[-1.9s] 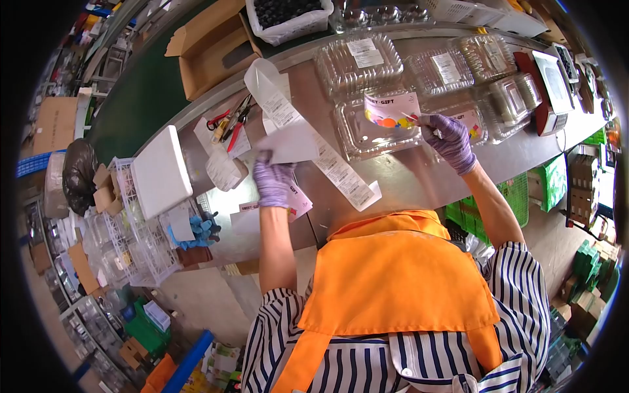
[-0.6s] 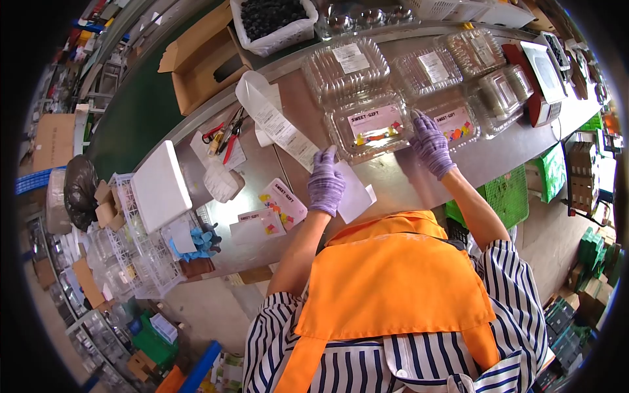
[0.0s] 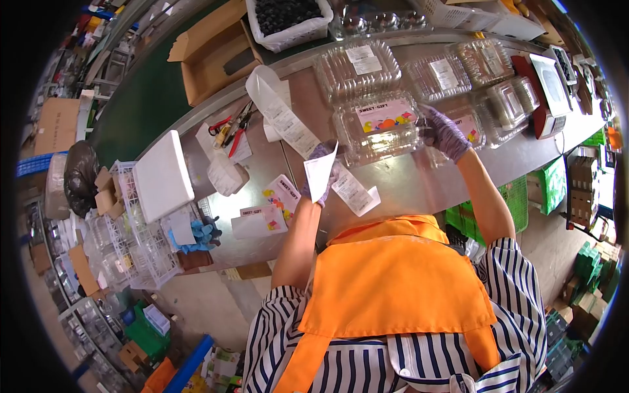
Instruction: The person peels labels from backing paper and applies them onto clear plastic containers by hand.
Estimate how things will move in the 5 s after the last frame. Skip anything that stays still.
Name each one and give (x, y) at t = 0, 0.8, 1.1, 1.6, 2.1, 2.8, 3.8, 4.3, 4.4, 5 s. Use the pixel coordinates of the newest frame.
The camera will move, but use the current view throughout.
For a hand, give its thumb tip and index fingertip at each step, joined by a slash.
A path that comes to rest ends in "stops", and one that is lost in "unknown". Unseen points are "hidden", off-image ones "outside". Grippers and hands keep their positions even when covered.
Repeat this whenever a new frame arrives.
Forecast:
pink Sweet Gift label: (385, 116) (467, 132) (465, 127) (459, 132) stops
clear clamshell container: (367, 102) (449, 100) (449, 102) (442, 104) stops
white backing sheet: (320, 172) (292, 225) (251, 246) (258, 238) stops
pink Sweet Gift label: (262, 220) (262, 220) (262, 220) (242, 233) (219, 227) (323, 161) (342, 172) (354, 180) (354, 179) (368, 179)
left hand: (330, 151)/(338, 145) (280, 192)/(276, 185) (240, 219)/(236, 218) (268, 218)/(262, 203) (261, 199)/(256, 194) (327, 174)/(334, 184) (344, 181)/(348, 174) (341, 182)/(345, 184) stops
right hand: (423, 108)/(414, 113) (492, 138)/(491, 122) (486, 122)/(484, 114) (466, 117)/(464, 100) (380, 154)/(366, 138) (361, 158)/(351, 135) (354, 174)/(350, 161) (355, 185)/(349, 171) (356, 185)/(351, 171) (358, 186)/(355, 175)

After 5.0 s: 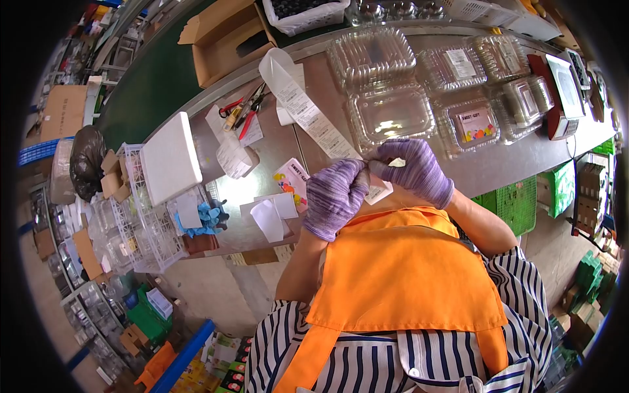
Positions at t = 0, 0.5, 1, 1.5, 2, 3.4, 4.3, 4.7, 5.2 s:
pink Sweet Gift label: (388, 162) (386, 170) (372, 166) (376, 122) (397, 119) (394, 115) (402, 116) (402, 103) (402, 103)
white backing sheet: hidden hidden hidden (281, 155) (367, 190) (269, 211) (262, 196) stops
long white label strip: (316, 125) (316, 125) (316, 125) (316, 125) (316, 125) (316, 125) (318, 130) (333, 112) (330, 119)
left hand: (359, 168)/(360, 167) (361, 173)/(361, 174) (363, 175)/(359, 176) (245, 153)/(251, 156) (381, 146)/(386, 137) (253, 201)/(234, 191) (276, 84)/(263, 85) (328, 95)/(322, 89) (318, 105)/(315, 108)
right hand: (374, 171)/(370, 160) (372, 173)/(367, 162) (376, 165)/(370, 162) (422, 118)/(416, 118) (390, 165)/(386, 143) (405, 93)/(398, 95) (426, 90)/(420, 88) (347, 110)/(340, 77) (350, 122)/(344, 112)

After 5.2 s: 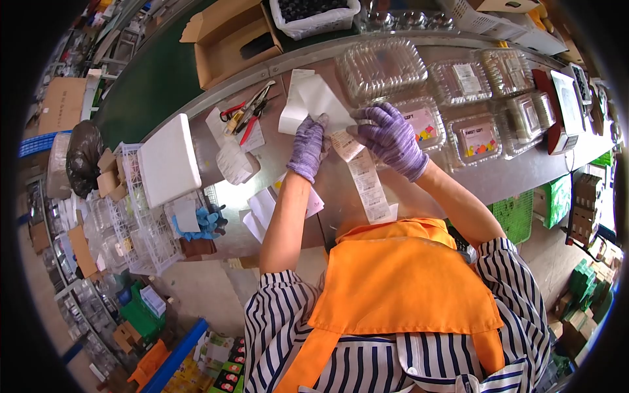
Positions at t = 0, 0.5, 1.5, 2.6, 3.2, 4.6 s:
pink Sweet Gift label: (420, 126) (420, 126) (420, 126) (420, 126) (414, 129) (479, 137)
clear clamshell container: (390, 97) (390, 97) (390, 97) (390, 97) (394, 100) (466, 108)
long white label strip: (338, 133) (345, 132) (344, 136) (344, 159) stops
small white printed label: (345, 143) (383, 53) (384, 53) (384, 53) (387, 53) (464, 69)
small white printed label: hidden hidden hidden (391, 67) (392, 67) (470, 83)
left hand: (324, 116)/(321, 119) (335, 124)/(332, 124) (351, 147)/(348, 142) (365, 141)/(351, 120) (377, 161)/(366, 149) (340, 188)/(342, 198)
right hand: (359, 138)/(353, 127) (382, 53)/(394, 36) (356, 128)/(352, 90) (390, 65)/(405, 40) (429, 117)/(440, 105) (511, 121)/(518, 110)

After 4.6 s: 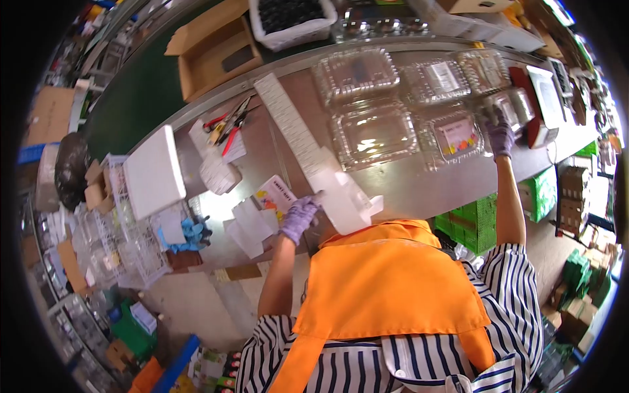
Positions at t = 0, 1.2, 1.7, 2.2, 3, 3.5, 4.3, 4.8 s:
long white label strip: (318, 165) (320, 151) (318, 149) (311, 148) (334, 140) (342, 145) (316, 155) (315, 152)
small white printed label: hidden hidden hidden (316, 148) (362, 72) stops
left hand: (320, 193)/(323, 203) (317, 149)/(318, 153) (304, 142)/(305, 149) (306, 138)/(308, 144) (332, 142)/(327, 155) (333, 159)/(334, 148) (310, 144)/(313, 155) (318, 157)/(313, 152)
right hand: (487, 117)/(494, 106) (342, 159)/(336, 144) (351, 121)/(348, 117) (330, 146)/(325, 134) (361, 74)/(370, 51) (356, 130)/(350, 129) (341, 167)/(334, 150) (338, 162)/(334, 150)

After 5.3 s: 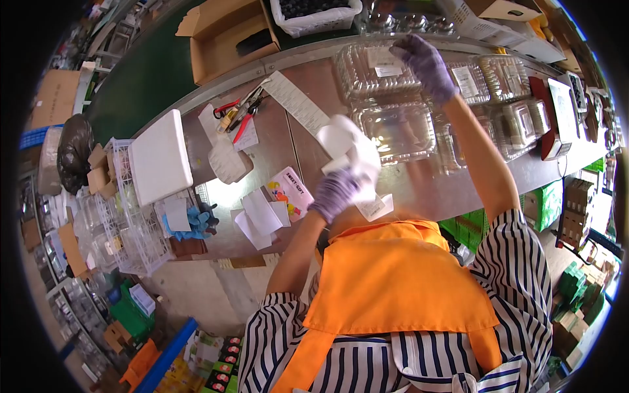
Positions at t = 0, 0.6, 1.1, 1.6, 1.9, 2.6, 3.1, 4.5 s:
pink Sweet Gift label: (290, 194) (290, 194) (288, 195) (291, 182) (328, 160) (326, 163) (332, 169) (354, 179)
left hand: (363, 183)/(355, 174) (340, 205)/(334, 199) (290, 193)/(267, 171) (276, 173)/(272, 169) (285, 152)/(289, 149) (338, 175)/(342, 179) (342, 180)/(346, 176) (349, 176)/(349, 176)
right hand: (395, 52)/(393, 45) (383, 51)/(388, 21) (342, 188)/(339, 180) (343, 181)/(339, 163) (342, 164)/(340, 139) (355, 181)/(350, 170) (360, 180)/(353, 169) (366, 168)/(360, 169)

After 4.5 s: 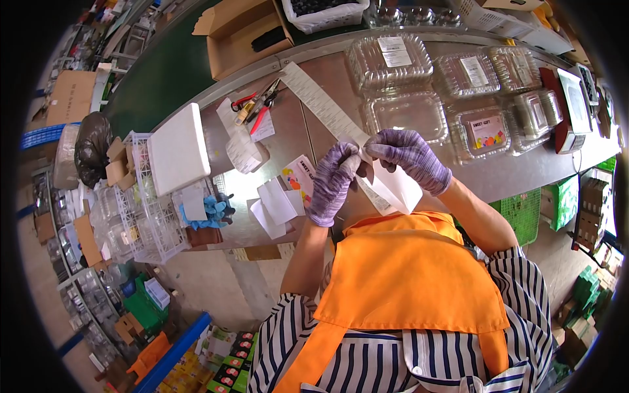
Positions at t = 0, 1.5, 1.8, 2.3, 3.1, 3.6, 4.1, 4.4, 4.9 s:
long white label strip: (356, 138) (356, 138) (356, 138) (356, 138) (356, 138) (356, 138) (358, 154) (367, 149) (362, 135)
clear clamshell container: (397, 89) (397, 89) (398, 92) (399, 91) (476, 99) stops
small white printed label: (397, 59) (397, 59) (397, 58) (397, 59) (476, 72) stops
small white printed label: (392, 44) (392, 44) (392, 44) (392, 44) (470, 56) stops
pink Sweet Gift label: (363, 157) (415, 118) (414, 120) (415, 108) (493, 129) (486, 129) stops
white backing sheet: hidden (398, 187) (390, 184) (370, 156) (286, 193) (272, 203) (262, 206) stops
left hand: (359, 158)/(359, 159) (387, 155)/(400, 131) (367, 157)/(366, 137) (365, 127)/(369, 129) (261, 167)/(257, 166) (254, 177)/(247, 174) (351, 146)/(347, 141) (363, 142)/(360, 140) (341, 121)/(339, 132)
right hand: (375, 149)/(369, 151) (416, 144)/(410, 124) (445, 130)/(449, 118) (454, 111)/(448, 110) (520, 131)/(517, 120) (489, 119)/(487, 108) (397, 178)/(396, 166) (377, 147)/(374, 117) (387, 120)/(381, 114)

